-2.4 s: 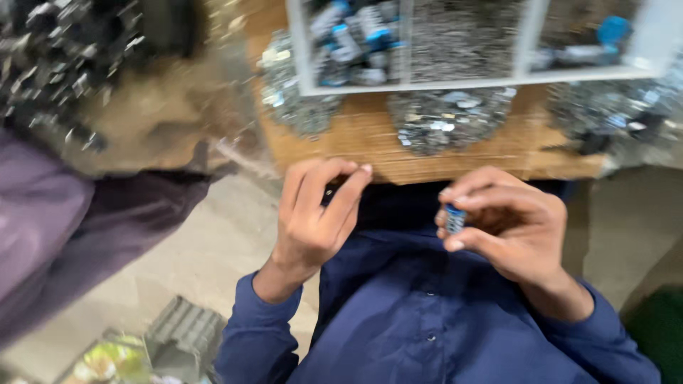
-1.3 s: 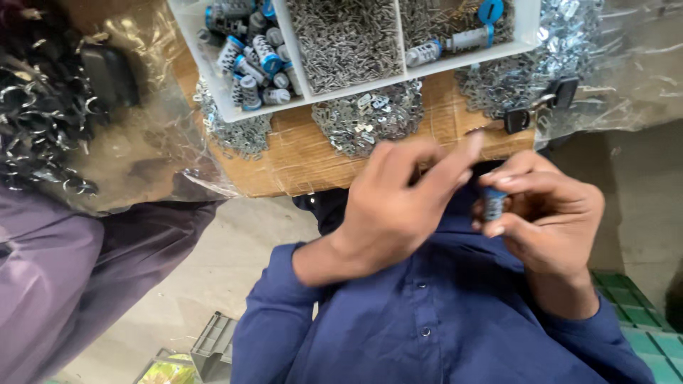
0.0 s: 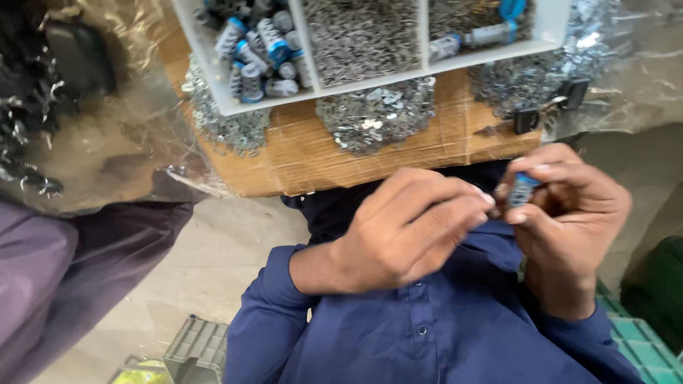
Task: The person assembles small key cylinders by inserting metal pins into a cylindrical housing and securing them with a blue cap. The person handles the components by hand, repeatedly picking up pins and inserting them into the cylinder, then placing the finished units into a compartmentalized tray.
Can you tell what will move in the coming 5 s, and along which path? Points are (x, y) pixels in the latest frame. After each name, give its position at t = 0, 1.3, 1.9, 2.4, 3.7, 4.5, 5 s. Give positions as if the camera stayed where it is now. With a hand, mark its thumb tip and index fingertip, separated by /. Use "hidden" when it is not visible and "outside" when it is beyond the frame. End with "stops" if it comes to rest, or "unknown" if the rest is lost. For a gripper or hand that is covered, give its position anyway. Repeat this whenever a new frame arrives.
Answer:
grey lock cylinder with blue cap: (521, 192) (518, 204) (445, 196) (393, 207) (430, 203) (450, 196) (407, 199)
left hand: (461, 218)/(473, 201) (454, 178)/(474, 160) (423, 221)/(433, 212) (307, 164)/(269, 132) (333, 190)/(341, 178) (317, 167)/(276, 136) (312, 195)/(299, 193)
right hand: (508, 209)/(533, 174) (510, 224)/(526, 188) (440, 218)/(450, 184) (398, 224)/(393, 193) (426, 221)/(433, 181) (445, 213)/(452, 182) (408, 216)/(409, 178)

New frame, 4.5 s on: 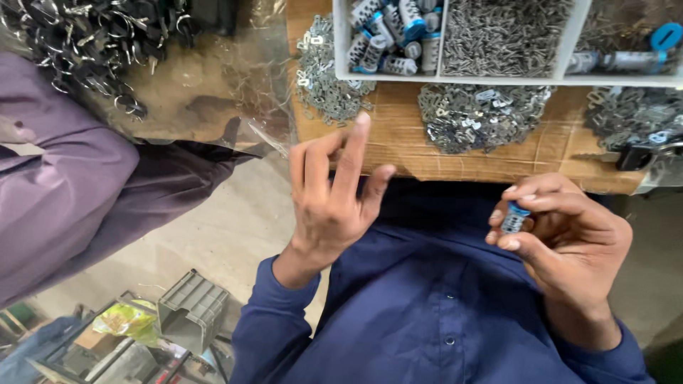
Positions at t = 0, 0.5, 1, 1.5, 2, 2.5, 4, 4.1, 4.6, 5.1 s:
grey lock cylinder with blue cap: (514, 219) (468, 210) (505, 215) (593, 243) (578, 241) (527, 221) hidden hidden hidden hidden
pair of black-headed keys on a ring: (651, 153) (651, 153) (651, 153) (651, 153) (651, 153) (651, 153) (538, 304) (510, 301) hidden hidden
left hand: (392, 157)/(366, 116) (380, 181)/(372, 176) (484, 225)/(506, 220) (569, 188)/(598, 146) (516, 198)/(552, 180) (497, 234)/(528, 227) (488, 311)/(534, 317) (468, 310)/(527, 324) unknown
right hand: (503, 234)/(521, 205) (463, 228)/(477, 190) (491, 234)/(511, 200) (576, 258)/(604, 228) (563, 254)/(592, 228) (505, 239)/(533, 208) (541, 286)/(555, 266) (525, 279)/(526, 257) outside outside

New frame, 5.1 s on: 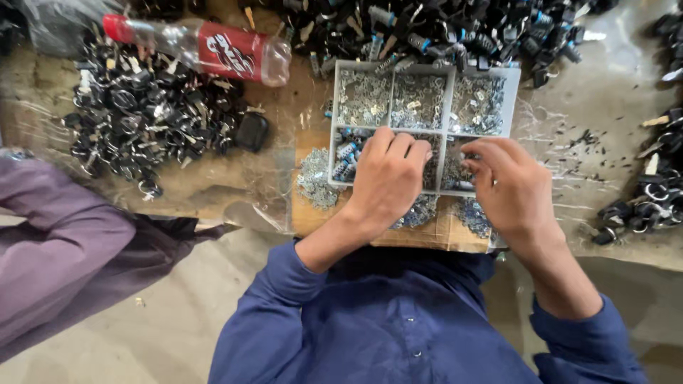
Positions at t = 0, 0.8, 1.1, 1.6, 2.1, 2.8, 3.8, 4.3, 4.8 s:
grey lock cylinder with blue cap: (468, 158) (451, 163) (445, 167) (445, 175) (445, 173) (454, 163) (449, 163) (445, 165) (439, 167)
left hand: (420, 161)/(420, 155) (424, 164)/(422, 158) (433, 169)/(432, 161) (436, 176)/(422, 178) (430, 173)/(421, 168) (429, 164)/(423, 155) (430, 165)/(426, 156) (435, 167)/(434, 156) (426, 164)/(424, 152)
right hand: (475, 163)/(466, 150) (445, 175)/(461, 148) (438, 179)/(454, 159) (436, 185)/(453, 170) (437, 181)/(454, 168) (450, 170)/(465, 154) (441, 170)/(457, 156) (433, 173)/(454, 159) (435, 176)/(448, 155)

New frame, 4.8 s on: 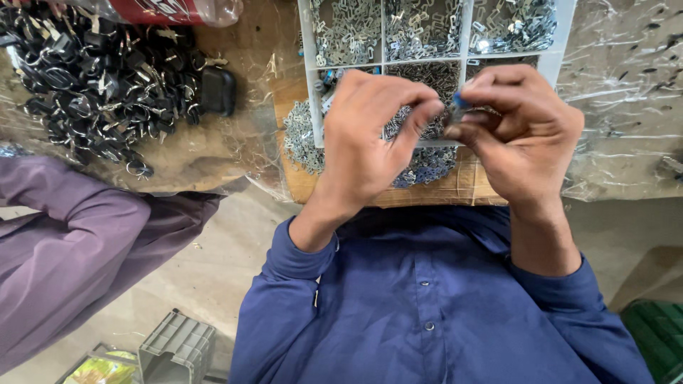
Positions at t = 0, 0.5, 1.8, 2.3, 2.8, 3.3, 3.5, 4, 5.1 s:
grey lock cylinder with blue cap: (456, 108) (463, 102) (467, 100) (464, 101) (460, 106) (457, 111) (459, 112) (464, 100) (498, 261)
left hand: (436, 109)/(431, 94) (438, 107)/(439, 90) (435, 100)/(426, 94) (433, 103)/(429, 93) (439, 109)/(433, 100) (440, 117)/(435, 106) (441, 118)/(431, 110) (422, 127)/(408, 130) (559, 267)/(548, 257)
right hand: (452, 121)/(469, 90) (464, 108)/(479, 87) (462, 106)/(485, 83) (459, 109)/(483, 85) (457, 111)/(481, 91) (449, 116)/(472, 100) (448, 116)/(476, 102) (461, 105)/(487, 78) (488, 268)/(509, 257)

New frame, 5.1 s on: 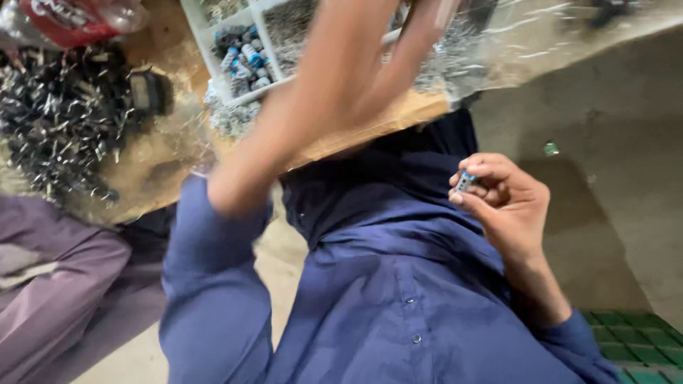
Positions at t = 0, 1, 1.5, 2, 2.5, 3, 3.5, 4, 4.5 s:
grey lock cylinder with blue cap: (464, 181) (492, 58) (405, 135) (333, 160) (329, 165) (335, 161) (343, 153) (351, 161) (356, 160)
left hand: (433, 65)/(430, 72) (412, 110)/(400, 79) (285, 164)/(277, 145) (276, 130)/(245, 101) (284, 145)/(257, 118) (283, 147)/(256, 119) (279, 152)/(267, 144) (337, 165)/(323, 156) (290, 162)/(285, 139)
right hand: (459, 196)/(472, 171) (479, 79)/(510, 52) (401, 153)/(408, 118) (334, 176)/(332, 148) (330, 176)/(325, 150) (336, 174)/(335, 154) (345, 167)/(342, 139) (361, 184)/(357, 155) (360, 171)/(353, 143)

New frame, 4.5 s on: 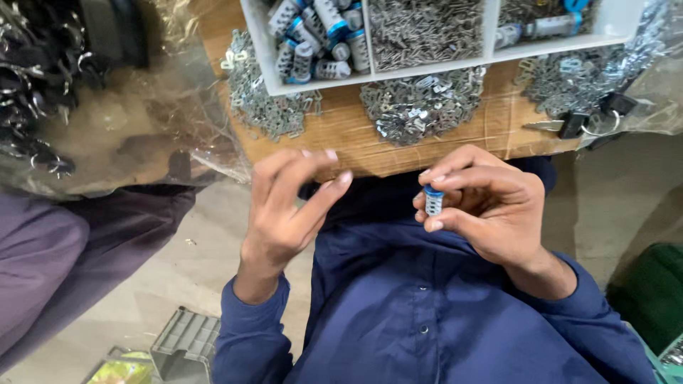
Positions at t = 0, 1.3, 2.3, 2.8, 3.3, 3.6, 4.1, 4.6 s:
grey lock cylinder with blue cap: (433, 201) (407, 234) (456, 202) (425, 214) (454, 197) (475, 196) (485, 193) (466, 199)
left hand: (343, 184)/(349, 165) (400, 242)/(382, 219) (440, 204)/(450, 201) (410, 214)/(410, 207) (374, 190)/(382, 182) (391, 162)/(414, 140) (406, 179)/(428, 164) (444, 226)/(462, 217)
right hand: (433, 212)/(436, 179) (415, 243)/(410, 212) (453, 219)/(460, 182) (431, 229)/(433, 202) (452, 211)/(461, 184) (471, 212)/(484, 185) (479, 209)/(496, 173) (459, 221)/(468, 183)

